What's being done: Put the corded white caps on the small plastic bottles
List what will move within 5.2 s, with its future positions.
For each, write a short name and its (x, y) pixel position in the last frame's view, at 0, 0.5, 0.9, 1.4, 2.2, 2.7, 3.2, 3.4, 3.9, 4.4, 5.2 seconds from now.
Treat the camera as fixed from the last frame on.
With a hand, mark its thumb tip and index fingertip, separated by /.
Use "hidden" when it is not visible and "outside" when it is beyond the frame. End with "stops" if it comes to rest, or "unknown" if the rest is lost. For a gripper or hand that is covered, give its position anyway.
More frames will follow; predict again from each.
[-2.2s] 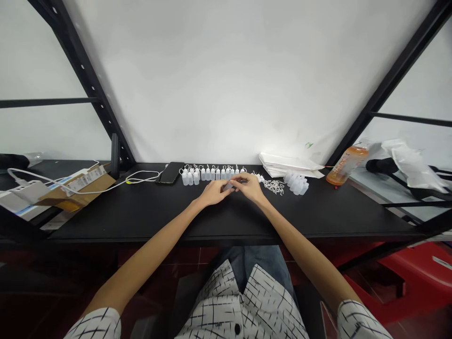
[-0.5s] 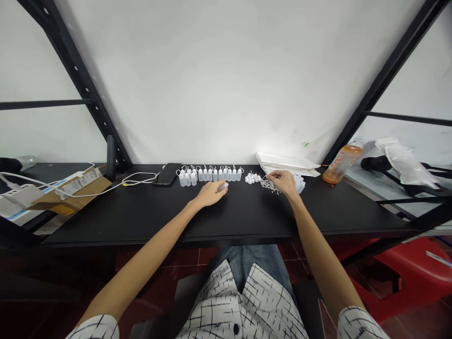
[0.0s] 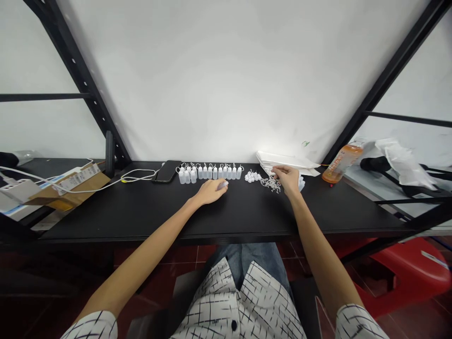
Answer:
small translucent plastic bottle: (222, 186) (222, 186) (227, 190) stops
thin white cord: (273, 171) (272, 171) (238, 182) (235, 188) (234, 187) (235, 186) (234, 187) stops
left hand: (226, 187)/(226, 188) (227, 187)/(227, 188) (233, 193)/(234, 189) (233, 193)/(235, 189) (234, 193)/(234, 191) (236, 189)/(234, 190) (233, 188)/(232, 189) (231, 187)/(230, 189) (231, 188)/(233, 189) (230, 191)/(234, 187) (234, 189)/(236, 190)
right hand: (273, 169)/(273, 168) (271, 168)/(272, 167) (238, 183)/(238, 182) (235, 189)/(235, 187) (234, 188)/(234, 187) (236, 187)/(231, 184) (235, 188)/(232, 186) stops

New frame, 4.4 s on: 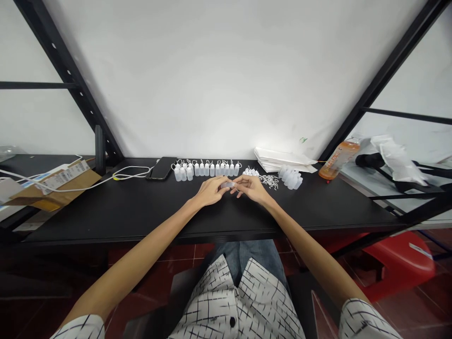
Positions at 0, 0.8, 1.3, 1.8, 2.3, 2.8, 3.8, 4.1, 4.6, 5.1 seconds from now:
small translucent plastic bottle: (227, 186) (227, 187) (226, 186) (229, 186) (229, 184) (230, 184) (223, 181) (220, 180) (217, 181) (216, 183)
thin white cord: (232, 185) (232, 186) (232, 186) (233, 186) (234, 184) (233, 184) (232, 178) (231, 179) (224, 185) (222, 180)
left hand: (228, 188)/(232, 184) (232, 186)/(234, 187) (231, 189)/(234, 185) (231, 187)/(236, 184) (230, 186)/(232, 183) (228, 186)/(232, 185) (227, 183)/(225, 186) (229, 176)/(227, 181) (224, 171)/(221, 179) (220, 174)/(222, 181)
right hand: (233, 186)/(233, 185) (234, 187)/(231, 185) (234, 187)/(232, 185) (236, 186)/(234, 183) (234, 184)/(233, 180) (233, 186)/(232, 185) (239, 176)/(237, 177) (236, 180)/(234, 181) (231, 186)/(229, 189) (250, 176)/(248, 172)

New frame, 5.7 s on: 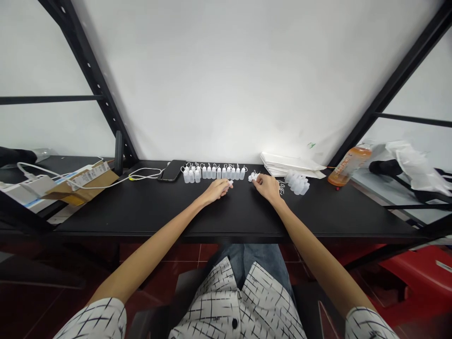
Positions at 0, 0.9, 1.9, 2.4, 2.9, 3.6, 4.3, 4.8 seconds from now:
white nozzle cap: (254, 179) (252, 184) (237, 185) (234, 183) stops
right hand: (255, 182)/(257, 183) (252, 185)/(249, 182) (237, 183)/(236, 183) (234, 183)/(233, 184) (234, 174)/(240, 189) (234, 175)/(236, 185) (234, 177)/(238, 190) (235, 180)/(237, 186)

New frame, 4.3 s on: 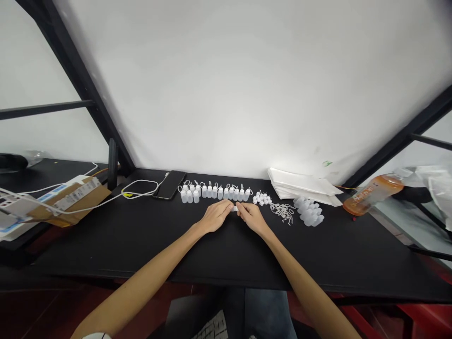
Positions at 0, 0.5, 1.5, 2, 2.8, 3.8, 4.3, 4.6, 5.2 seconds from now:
left hand: (231, 204)/(232, 213) (232, 205)/(233, 214) (234, 214)/(236, 210) (235, 213)/(238, 207) (233, 212)/(236, 208) (235, 213)/(238, 209) (234, 214)/(236, 208) (234, 211)/(235, 190) (235, 212)/(237, 207)
right hand: (236, 203)/(240, 218) (237, 210)/(239, 214) (237, 209)/(242, 218) (239, 209)/(240, 211) (239, 209)/(239, 212) (239, 209)/(242, 215) (238, 212)/(239, 211) (240, 209)/(241, 208) (247, 202)/(248, 201)

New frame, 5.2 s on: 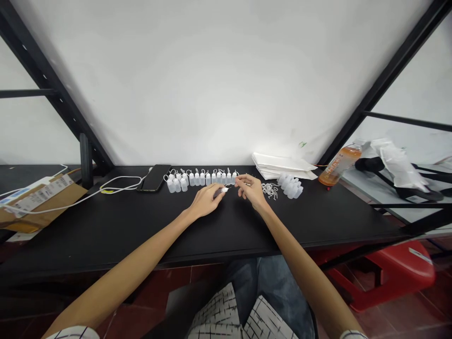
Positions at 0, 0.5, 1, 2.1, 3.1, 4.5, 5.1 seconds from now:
thin white cord: (230, 186) (228, 188) (227, 188) (227, 189) (225, 193) (226, 189) (220, 190)
left hand: (224, 193)/(226, 189) (221, 193)/(225, 189) (221, 192)/(224, 189) (223, 192)/(225, 192) (223, 195)/(225, 196) (228, 199)/(224, 196) (226, 199)/(220, 197)
right hand: (234, 180)/(235, 181) (230, 184)/(234, 190) (230, 187)/(232, 187) (229, 190)/(229, 189) (224, 196)/(228, 193) (227, 188)/(228, 189) (221, 188)/(221, 191)

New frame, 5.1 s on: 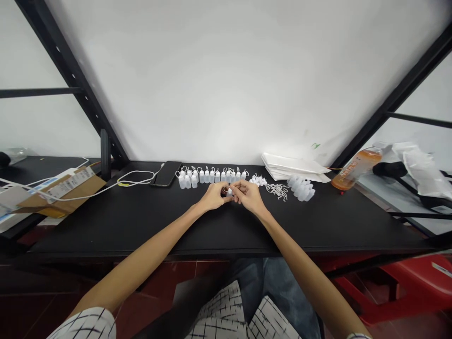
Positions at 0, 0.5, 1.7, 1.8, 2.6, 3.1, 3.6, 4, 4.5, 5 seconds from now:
small translucent plastic bottle: (228, 193) (218, 184) hidden hidden hidden hidden hidden hidden hidden hidden
thin white cord: (230, 187) (220, 176) hidden hidden hidden hidden hidden hidden hidden hidden
white nozzle cap: (230, 191) (220, 179) hidden hidden hidden hidden hidden hidden hidden hidden
small translucent plastic bottle: hidden hidden hidden hidden (307, 194) (303, 195) (237, 193) (236, 195) stops
left hand: (235, 197)/(229, 194) (203, 162)/(202, 172) (205, 164)/(201, 178) (218, 175)/(211, 189) (234, 191)/(224, 203) (236, 194)/(227, 204) (238, 198)/(240, 190) (236, 197)/(237, 193) stops
right hand: (231, 186)/(231, 189) (221, 175)/(220, 177) (221, 173)/(217, 169) (239, 175)/(235, 172) (304, 195)/(308, 188) (295, 191)/(299, 192) (244, 191)/(245, 193) (243, 191)/(242, 192) (279, 188)/(278, 186) (275, 186)/(273, 184)

